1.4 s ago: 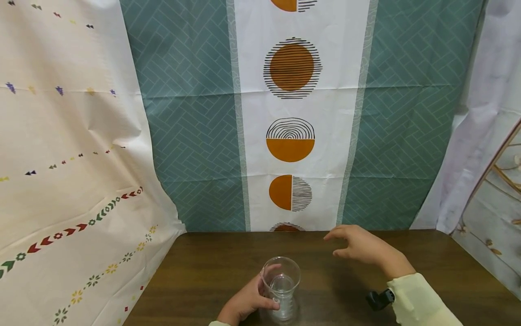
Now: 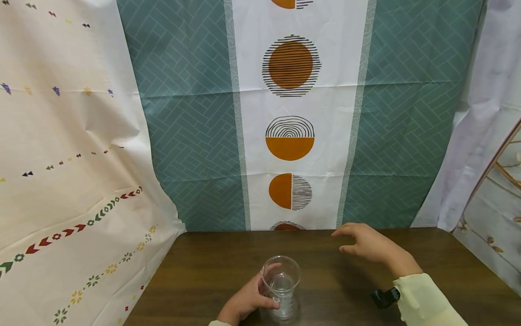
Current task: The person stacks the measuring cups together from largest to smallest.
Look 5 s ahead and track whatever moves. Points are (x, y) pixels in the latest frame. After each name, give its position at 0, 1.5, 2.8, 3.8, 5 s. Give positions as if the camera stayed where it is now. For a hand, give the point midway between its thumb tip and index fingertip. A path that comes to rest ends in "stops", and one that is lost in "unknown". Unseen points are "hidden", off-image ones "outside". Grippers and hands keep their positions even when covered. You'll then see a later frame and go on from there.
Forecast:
right hand: (335, 243) (344, 241) (350, 242) (355, 241) (356, 239)

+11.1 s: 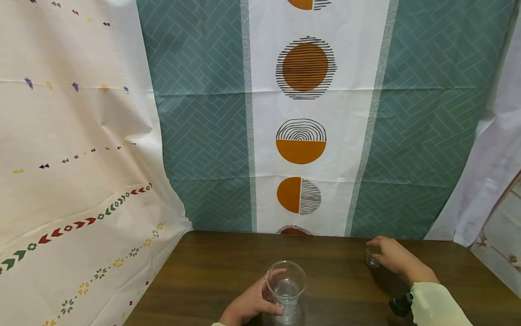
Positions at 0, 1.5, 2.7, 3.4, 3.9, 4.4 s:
small clear glass measuring cup: (373, 256) (368, 255) (362, 254) (360, 256) (358, 256) (356, 257)
right hand: (368, 252) (362, 252) (356, 250) (354, 251) (351, 251) (349, 251)

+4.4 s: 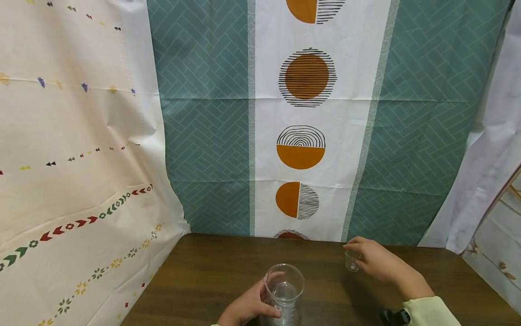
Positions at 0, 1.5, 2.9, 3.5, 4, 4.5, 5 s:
small clear glass measuring cup: (353, 261) (348, 263) (345, 265) (344, 266) (343, 267) stops
right hand: (346, 255) (342, 258) (339, 260) (337, 261) (336, 262) stops

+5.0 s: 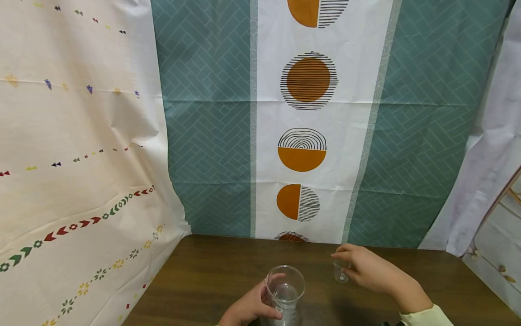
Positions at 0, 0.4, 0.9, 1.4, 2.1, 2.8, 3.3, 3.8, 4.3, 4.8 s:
small clear glass measuring cup: (341, 271) (341, 270) (339, 269) (336, 269) (333, 269) (329, 270) (326, 269) (324, 270) (321, 270) (317, 268)
right hand: (334, 266) (333, 266) (332, 265) (330, 264) (327, 265) (323, 265) (320, 266) (317, 266) (315, 266) (311, 265)

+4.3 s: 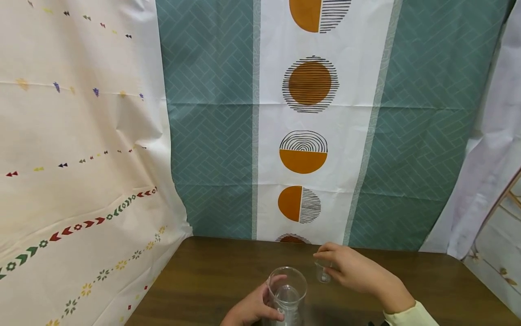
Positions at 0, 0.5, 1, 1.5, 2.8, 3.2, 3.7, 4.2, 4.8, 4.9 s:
small clear glass measuring cup: (323, 271) (319, 269) (314, 269) (309, 269) (297, 276) (294, 277) (292, 281) (290, 286) (286, 291) (285, 291)
right hand: (317, 267) (313, 266) (308, 265) (303, 266) (290, 273) (288, 276) (285, 279) (283, 283) stops

